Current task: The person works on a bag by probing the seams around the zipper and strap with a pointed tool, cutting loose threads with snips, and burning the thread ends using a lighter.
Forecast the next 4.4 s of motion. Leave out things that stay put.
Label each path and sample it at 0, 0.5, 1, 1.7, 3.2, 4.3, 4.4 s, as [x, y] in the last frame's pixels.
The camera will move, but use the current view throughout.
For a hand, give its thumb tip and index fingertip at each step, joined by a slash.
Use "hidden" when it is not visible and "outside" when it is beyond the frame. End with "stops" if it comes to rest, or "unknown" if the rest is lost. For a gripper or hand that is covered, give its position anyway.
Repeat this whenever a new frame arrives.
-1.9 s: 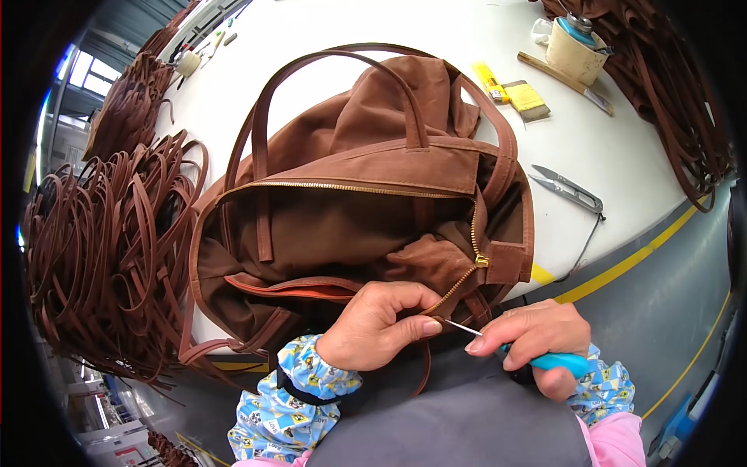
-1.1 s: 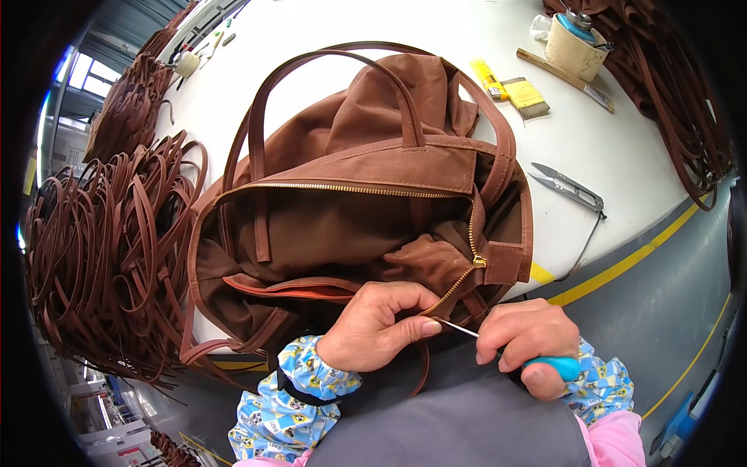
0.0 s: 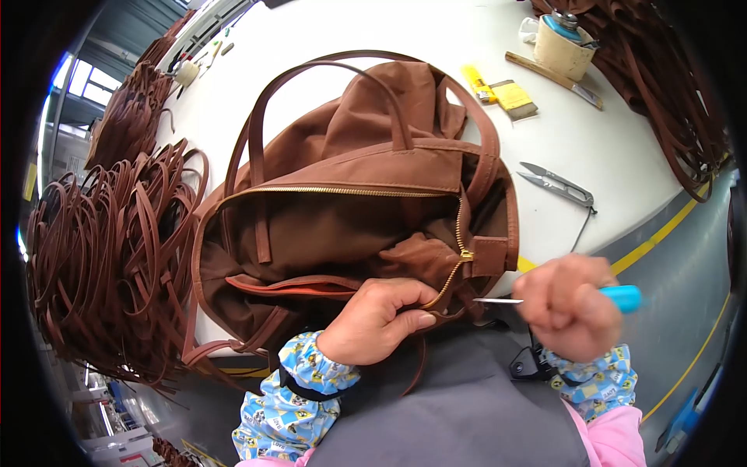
brown zippered tote bag: [356, 219] [361, 219] [360, 220] [359, 216] [322, 220] [310, 231] [309, 231]
awl with turquoise handle: [563, 300] [523, 317] [517, 316] [520, 320] [521, 296] [518, 301] [516, 302]
left hand: [432, 320]/[435, 305] [430, 319]/[433, 308] [431, 320]/[433, 308] [435, 320]/[434, 307] [413, 279]/[411, 269] [435, 320]/[389, 312] [435, 320]/[390, 311]
right hand: [582, 298]/[566, 320] [515, 322]/[517, 336] [508, 322]/[510, 336] [500, 324]/[508, 338] [441, 308]/[492, 309] [438, 321]/[492, 311] [438, 319]/[490, 312]

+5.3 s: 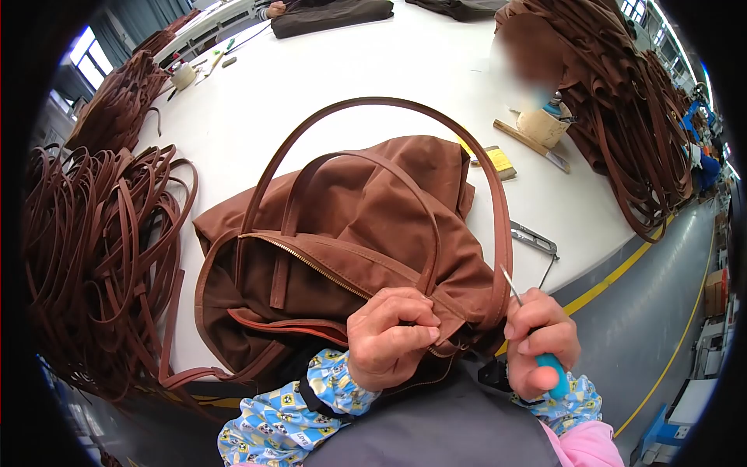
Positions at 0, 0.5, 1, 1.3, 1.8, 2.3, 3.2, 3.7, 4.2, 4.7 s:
brown zippered tote bag: [348, 257] [350, 256] [350, 260] [351, 264] [346, 266] [345, 262] [349, 253] [349, 254] [350, 253] [362, 253]
awl with turquoise handle: [536, 334] [550, 318] [566, 273] [493, 303] [614, 345] [536, 329] [527, 338] [521, 342] [521, 338] [520, 331]
left hand: [428, 326]/[435, 330] [422, 317]/[428, 313] [420, 338]/[438, 331] [424, 337]/[439, 333] [430, 334]/[444, 338] [436, 309]/[446, 300] [437, 305]/[439, 304] [442, 309]/[439, 304] [441, 310]/[439, 303] [444, 304]/[440, 299]
right hand: [535, 397]/[524, 341] [507, 333]/[536, 315] [531, 267]/[550, 262] [471, 324]/[461, 308] [617, 407]/[600, 345] [592, 360]/[526, 344] [589, 373]/[521, 361] [573, 384]/[517, 363] [565, 379]/[516, 359] [544, 366]/[514, 351]

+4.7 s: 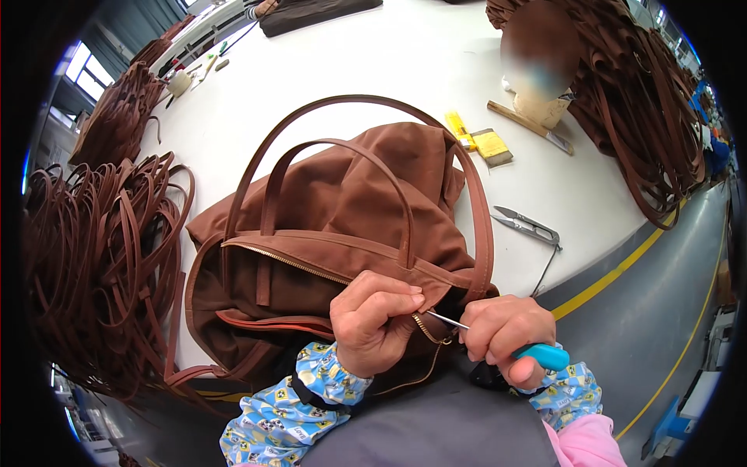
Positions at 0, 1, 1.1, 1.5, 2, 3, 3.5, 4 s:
brown zippered tote bag: [334, 252] [327, 251] [327, 251] [327, 251] [282, 287] [289, 300] [133, 269] [251, 295]
awl with turquoise handle: [500, 340] [505, 347] [502, 350] [455, 381] [618, 351] [485, 300] [469, 191] [419, 329]
left hand: [424, 303]/[417, 299] [418, 303]/[418, 302] [419, 303]/[420, 304] [416, 309]/[419, 300] [405, 386]/[424, 362] [211, 292]/[200, 280] unknown
right hand: [522, 384]/[494, 360] [535, 377]/[494, 366] [519, 387]/[490, 369] [412, 401]/[460, 378] [650, 374]/[616, 359] [452, 283]/[474, 290] [325, 188]/[415, 182] [366, 361]/[399, 305]

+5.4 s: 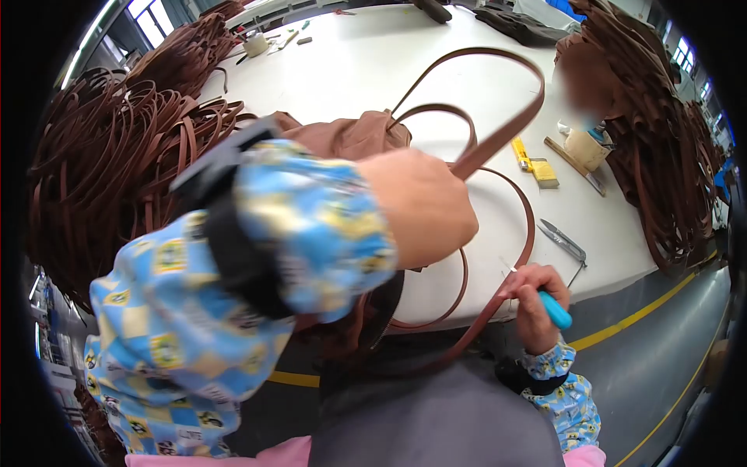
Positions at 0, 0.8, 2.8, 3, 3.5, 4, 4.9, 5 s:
brown zippered tote bag: [350, 239] [402, 237] hidden [407, 211] [407, 235] [364, 220] stops
awl with turquoise handle: [538, 294] [516, 333] hidden [601, 387] [526, 355] [482, 372] [455, 361] [455, 360]
left hand: [418, 231]/[414, 234] [433, 284]/[460, 280] unknown
right hand: [518, 287]/[524, 290] [496, 383]/[499, 351] unknown

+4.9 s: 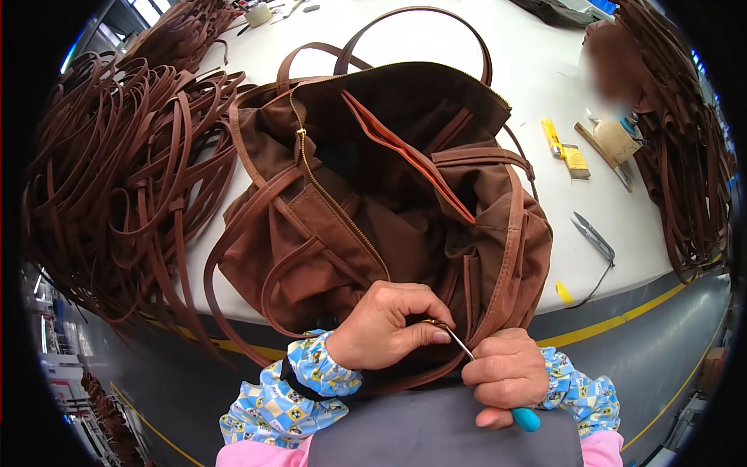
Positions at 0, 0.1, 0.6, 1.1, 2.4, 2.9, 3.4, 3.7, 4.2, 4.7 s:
awl with turquoise handle: [493, 377] [493, 376] [491, 377] [491, 377] [503, 352] [518, 377] [501, 374] [501, 371] [522, 344] [512, 351]
right hand: [470, 422]/[482, 392] [471, 421]/[481, 393] [462, 417]/[480, 392] [467, 423]/[482, 394] [458, 360]/[484, 360] [508, 406]/[514, 391] [478, 403]/[491, 389] [477, 396]/[491, 385] [532, 352]/[525, 353] [508, 374]/[509, 365]

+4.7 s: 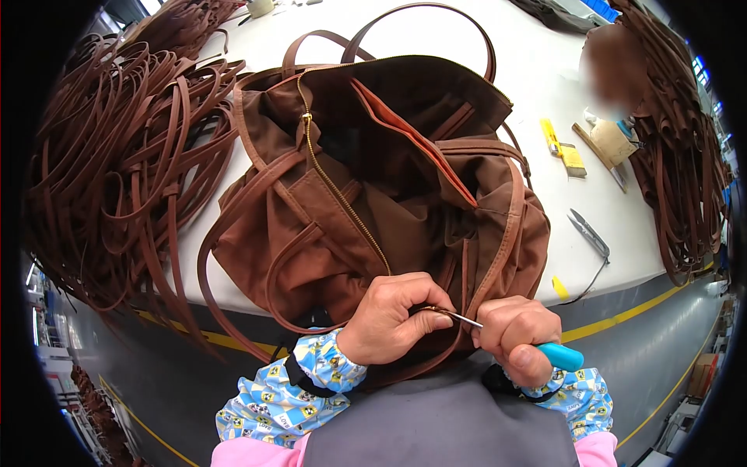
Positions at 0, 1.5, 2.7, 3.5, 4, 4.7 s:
brown zippered tote bag: [383, 201] [390, 198] [393, 197] [396, 205] [393, 209] [398, 203]
awl with turquoise handle: [516, 339] [514, 337] [520, 334] [522, 307] [530, 334] [528, 334]
right hand: [514, 361]/[512, 354] [475, 350]/[494, 347] [511, 352]/[512, 351] [491, 309]/[491, 324] [521, 344]/[515, 349] [507, 346]/[515, 347]

